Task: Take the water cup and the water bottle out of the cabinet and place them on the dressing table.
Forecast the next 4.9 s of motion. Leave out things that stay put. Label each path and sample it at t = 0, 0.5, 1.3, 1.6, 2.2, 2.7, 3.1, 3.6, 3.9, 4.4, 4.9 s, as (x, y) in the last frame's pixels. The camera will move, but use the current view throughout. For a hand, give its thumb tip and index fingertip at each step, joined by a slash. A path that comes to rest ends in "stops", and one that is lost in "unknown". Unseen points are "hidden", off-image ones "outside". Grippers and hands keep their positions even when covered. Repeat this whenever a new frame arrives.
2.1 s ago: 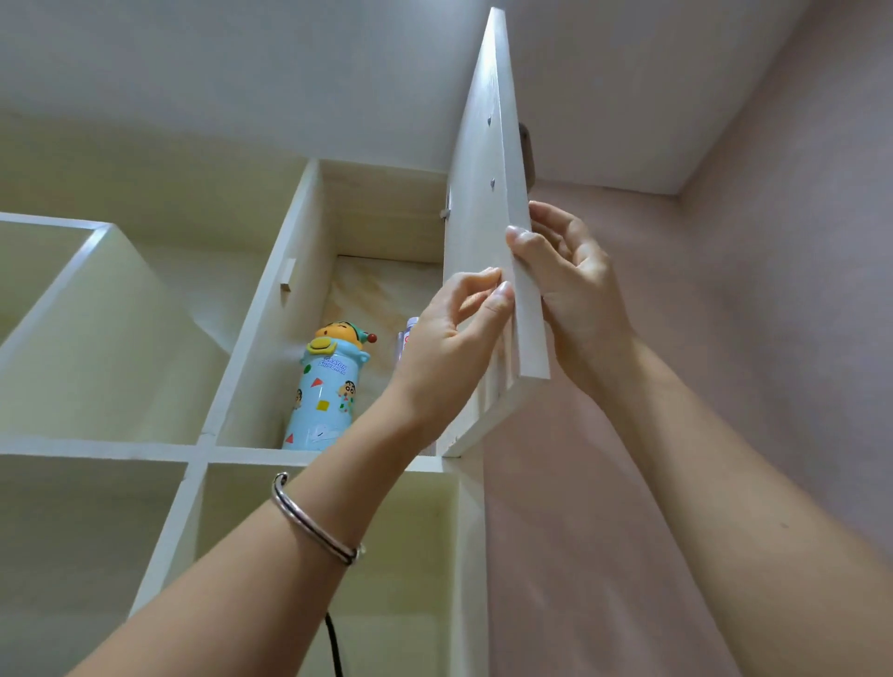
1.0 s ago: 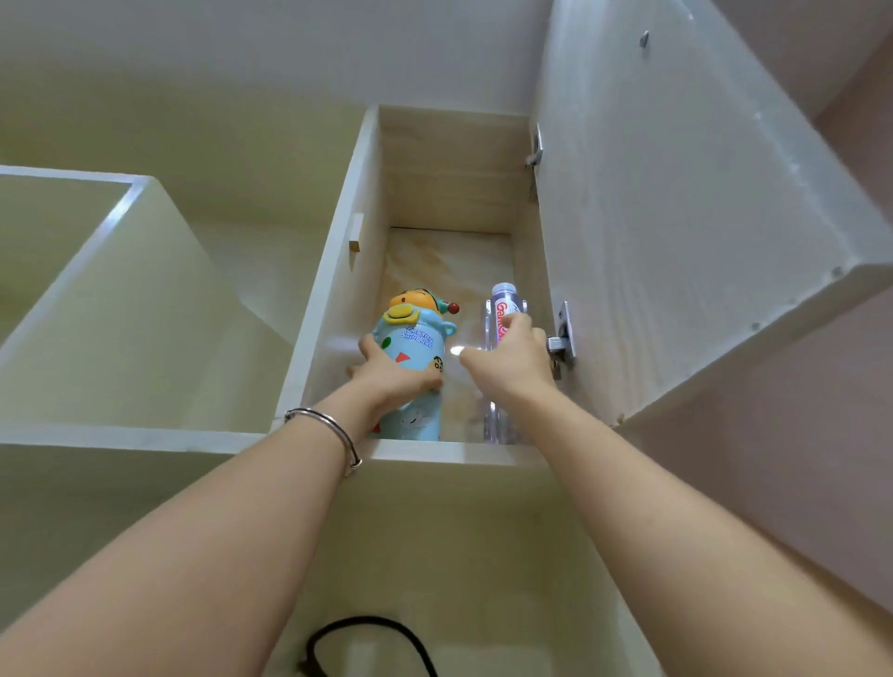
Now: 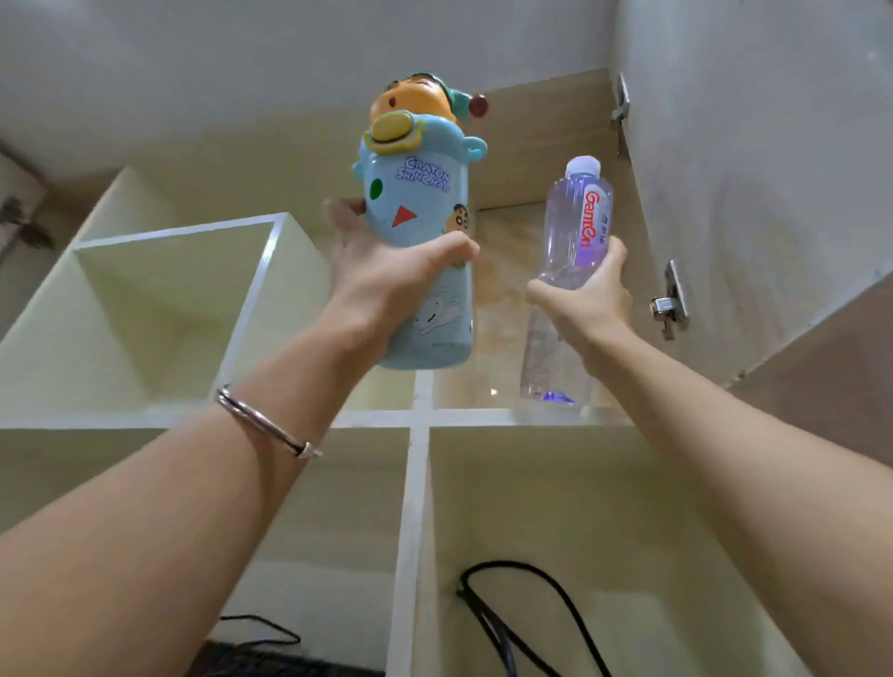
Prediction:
clear plastic water bottle: (569, 282) (339, 641) hidden hidden hidden hidden hidden hidden hidden hidden hidden
left hand: (480, 240)/(391, 212) outside unknown
right hand: (531, 284)/(595, 238) (241, 611)/(385, 440) unknown

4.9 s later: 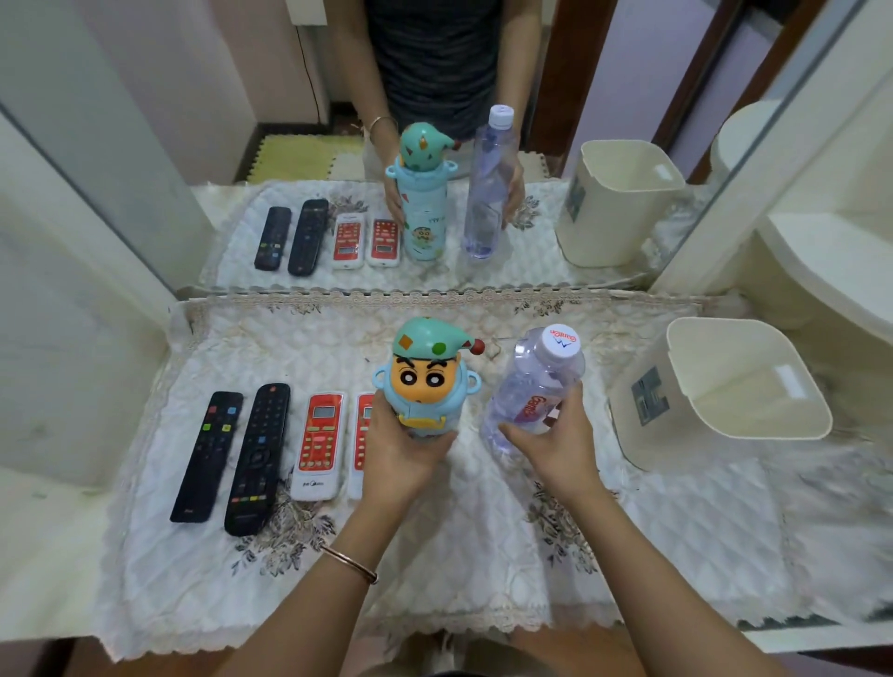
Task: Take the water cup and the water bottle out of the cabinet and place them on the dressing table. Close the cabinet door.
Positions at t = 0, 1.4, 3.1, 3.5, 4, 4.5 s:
left hand: (454, 429)/(420, 391) outside unknown
right hand: (500, 425)/(534, 373) outside unknown

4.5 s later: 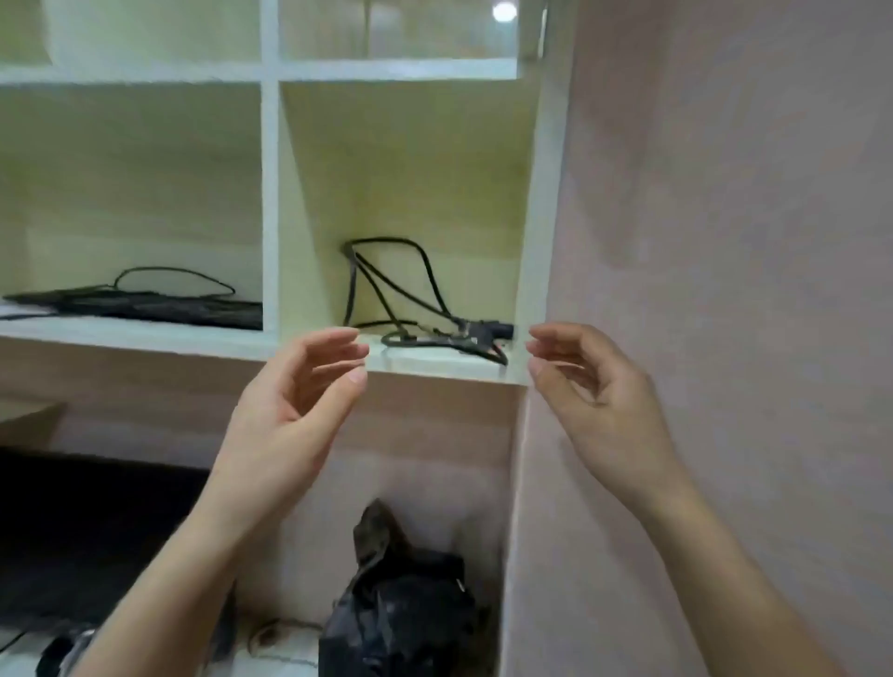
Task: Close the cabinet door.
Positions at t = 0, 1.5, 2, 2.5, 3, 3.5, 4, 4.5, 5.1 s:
white cabinet door with handle: (537, 28) outside outside hidden hidden hidden hidden hidden hidden
left hand: (360, 367)/(370, 333) (309, 41)/(269, 3) (232, 151)/(238, 125) outside unknown
right hand: (529, 362)/(524, 341) (338, 85)/(331, 45) (324, 146)/(322, 99) outside outside outside outside outside outside

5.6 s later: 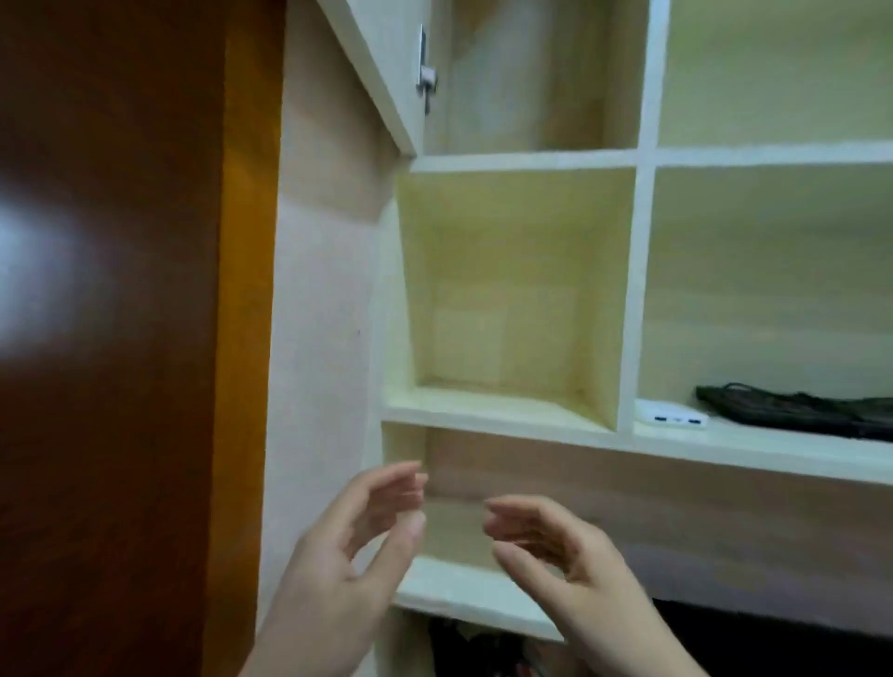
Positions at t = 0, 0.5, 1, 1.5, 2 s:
white cabinet door with handle: (380, 56) outside outside outside outside
left hand: (424, 515)/(427, 475) (400, 61)/outside (546, 155)/(597, 20) (555, 196)/(602, 104) (575, 194)/(598, 108)
right hand: (489, 556)/(478, 525) outside outside (629, 84)/(652, 79) (628, 113)/(646, 94)

